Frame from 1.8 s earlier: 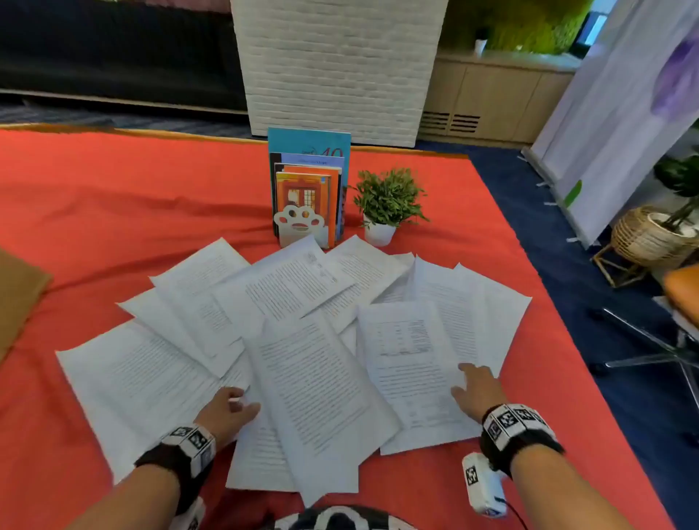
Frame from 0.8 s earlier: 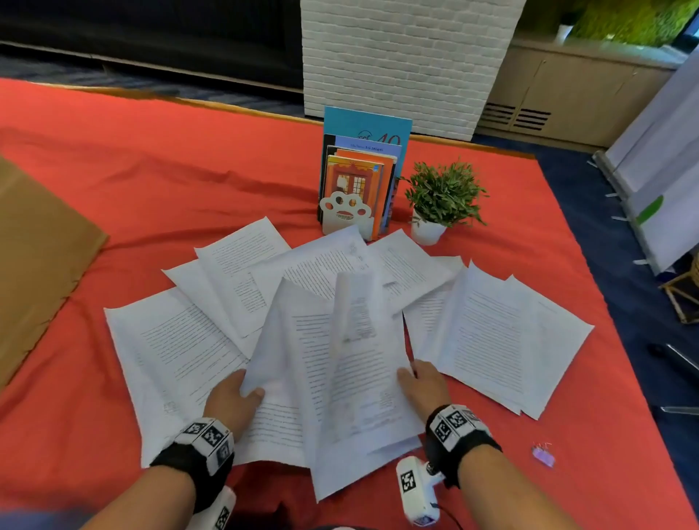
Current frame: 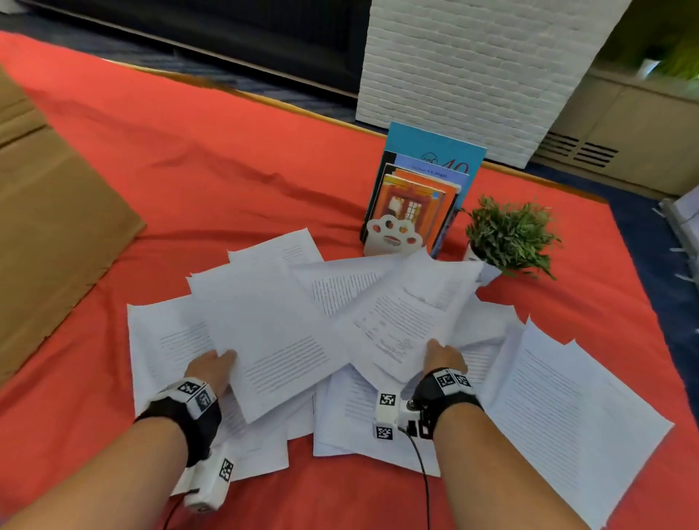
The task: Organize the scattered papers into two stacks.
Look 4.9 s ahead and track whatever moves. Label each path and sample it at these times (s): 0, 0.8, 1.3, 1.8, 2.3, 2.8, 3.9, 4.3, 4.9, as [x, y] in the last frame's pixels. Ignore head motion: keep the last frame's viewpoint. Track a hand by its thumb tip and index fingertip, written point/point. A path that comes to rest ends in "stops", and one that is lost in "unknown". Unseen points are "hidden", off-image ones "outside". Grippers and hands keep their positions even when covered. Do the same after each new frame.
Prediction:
stack of white printed papers: [268, 333] [229, 380] [218, 397] [217, 406] [205, 415] [211, 413] [217, 412] [226, 417] [234, 394]
printed sheets with tables: [406, 315] [399, 381] [422, 351] [393, 312] [365, 279] [324, 376] [351, 383] [350, 391] [357, 373]
left hand: [233, 353]/[229, 367] [194, 403]/[191, 395] [164, 424]/[157, 418] [171, 424]/[158, 407] [149, 428]/[142, 395] [166, 429]/[151, 414] [176, 413]/[169, 402] [174, 417]/[179, 400] [178, 396]/[171, 390]
right hand: [438, 346]/[427, 358] [450, 397]/[473, 364] [472, 369]/[469, 365] [444, 333]/[437, 331] [441, 284]/[433, 281] [365, 396]/[366, 397] [416, 376]/[404, 359] [418, 386]/[412, 376] [415, 392]/[417, 386]

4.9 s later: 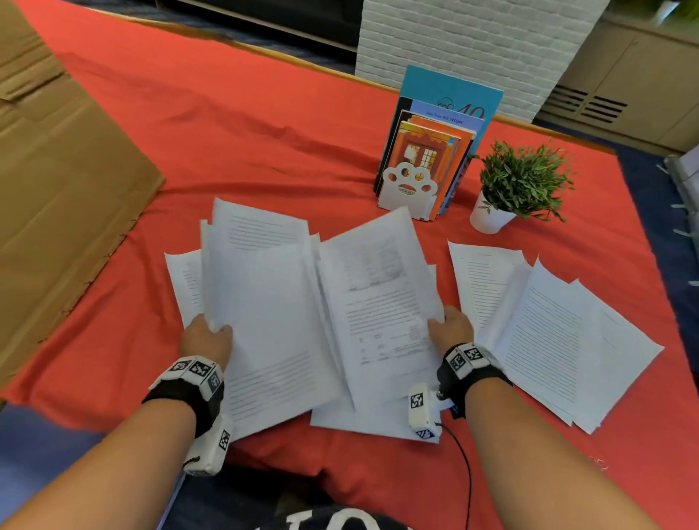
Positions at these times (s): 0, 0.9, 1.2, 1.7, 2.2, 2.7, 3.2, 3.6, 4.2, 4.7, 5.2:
stack of white printed papers: [273, 326] [290, 324] [302, 325] [287, 285] [386, 361] [392, 365] [376, 345] [372, 347] [373, 346] [372, 346] [373, 358]
printed sheets with tables: [380, 309] [402, 305] [404, 320] [429, 328] hidden hidden hidden hidden hidden hidden hidden
few printed text sheets: [548, 333] [548, 333] [548, 333] [548, 333] [548, 333] [548, 333] [563, 334] [553, 330] [506, 318] [500, 294] [449, 252]
left hand: [225, 325]/[216, 322] [258, 323]/[248, 313] [272, 328]/[241, 309] [230, 291]/[230, 282] [343, 337]/[325, 339] [351, 371]/[347, 343] [336, 349]/[327, 329] [336, 357]/[321, 337] [337, 356]/[321, 339] [331, 343]/[323, 335] [340, 322]/[333, 334]
right hand: [434, 322]/[435, 318] [451, 319]/[451, 296] [450, 345]/[445, 319] [480, 356]/[475, 335] [463, 355]/[450, 357] [441, 384]/[450, 370] [524, 365]/[528, 351] [578, 398]/[596, 396] [541, 356]/[560, 341] [536, 325]/[532, 316] [507, 300]/[501, 286]

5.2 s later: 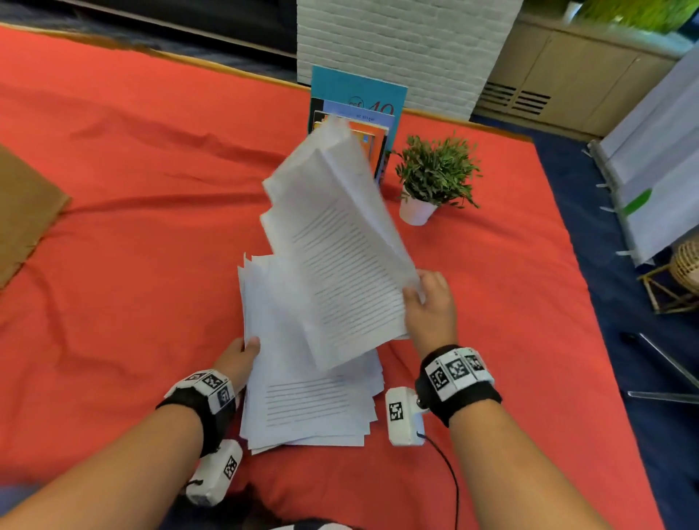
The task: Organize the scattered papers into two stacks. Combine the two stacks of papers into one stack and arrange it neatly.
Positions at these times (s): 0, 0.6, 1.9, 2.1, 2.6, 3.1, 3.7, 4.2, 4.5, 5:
stack of white printed papers: [300, 361] [318, 336] [311, 294] [312, 299] [307, 294] [310, 295] [308, 293] [303, 280] [303, 290] [309, 296]
left hand: [260, 329]/[260, 342] [273, 360]/[274, 329] [248, 215]/[252, 221] [266, 203]/[250, 205] [232, 206]/[247, 211] [264, 294]/[264, 258] [281, 272]/[275, 261] [275, 264]/[278, 247] [259, 253]/[265, 250] [279, 295]/[272, 278]
right hand: [412, 287]/[406, 274] [361, 370]/[386, 337] [385, 293]/[418, 226] [373, 302]/[377, 240] [393, 276]/[381, 230] [374, 293]/[381, 245] [385, 274]/[376, 208] [307, 284]/[278, 231] [382, 275]/[390, 203] [358, 311]/[377, 267]

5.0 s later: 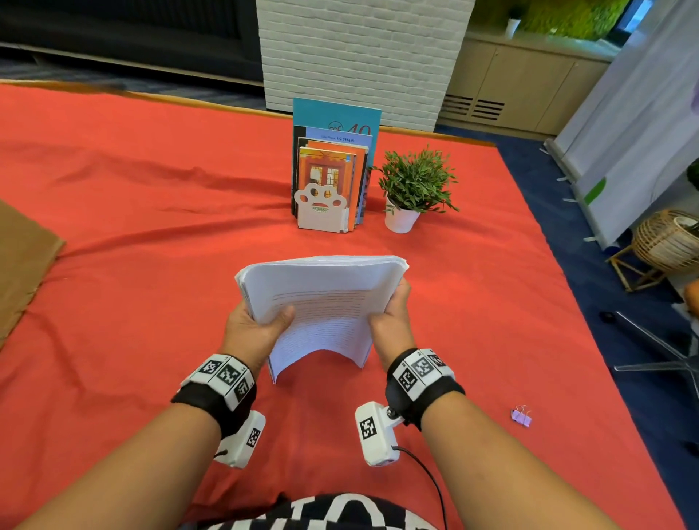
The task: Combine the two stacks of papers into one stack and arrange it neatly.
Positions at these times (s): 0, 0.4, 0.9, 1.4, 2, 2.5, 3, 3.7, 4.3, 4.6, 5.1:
stack of white printed papers: [322, 306] [322, 309] [330, 321] [334, 323] [334, 314] [333, 315] [348, 338] [365, 415] [352, 410] [351, 401] [354, 381]
left hand: [294, 308]/[286, 293] [292, 317]/[289, 307] [305, 330]/[303, 317] [298, 319]/[296, 310] [287, 280]/[293, 276] [306, 284]/[308, 280] [302, 285]/[307, 273] [328, 346]/[326, 340] [313, 350]/[310, 342] [315, 345]/[307, 338] [322, 336]/[316, 328]
right hand: [368, 314]/[380, 273] [372, 319]/[371, 290] [378, 333]/[370, 308] [380, 322]/[379, 303] [403, 279]/[390, 247] [391, 281]/[369, 252] [403, 286]/[402, 270] [414, 358]/[404, 366] [403, 356]/[392, 363] [405, 362]/[405, 361] [411, 349]/[404, 346]

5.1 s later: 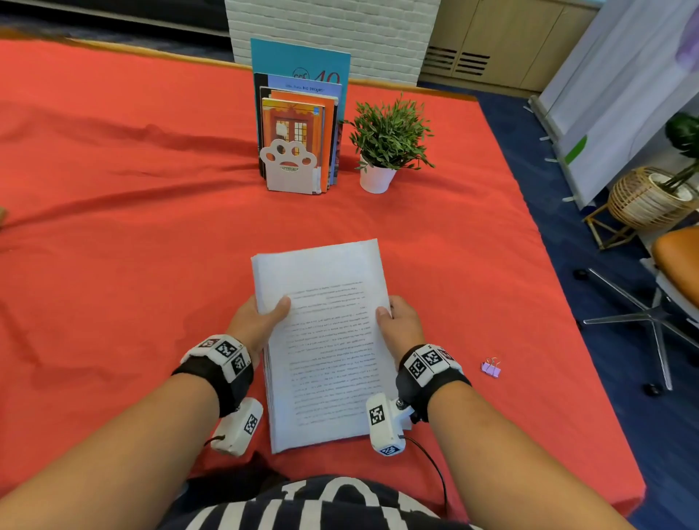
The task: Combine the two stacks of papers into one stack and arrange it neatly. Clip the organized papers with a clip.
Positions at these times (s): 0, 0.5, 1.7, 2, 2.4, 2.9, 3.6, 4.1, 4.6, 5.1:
stack of white printed papers: [325, 342] [326, 328] [345, 346] [339, 388] [337, 388] [334, 384] [329, 355] [322, 307] [316, 270] [385, 261]
purple binder clip: [490, 369] [490, 369] [490, 369] [489, 366] [453, 338] [368, 285] [349, 264] [328, 213] [294, 189] [388, 211]
left hand: [289, 298]/[285, 291] [296, 302]/[292, 294] [305, 311]/[307, 304] [308, 352]/[307, 346] [308, 359]/[314, 349] [313, 354]/[322, 345] [297, 326]/[306, 315] [281, 291]/[286, 280] [259, 262]/[251, 255] [266, 358]/[240, 331]
right hand: [382, 308]/[376, 305] [380, 295]/[373, 302] [427, 307]/[423, 295] [489, 368]/[497, 356] [459, 332]/[458, 339] [377, 279]/[370, 271] [345, 294]/[342, 287] [367, 268]/[396, 223] [387, 307]/[378, 304] [420, 305]/[420, 304]

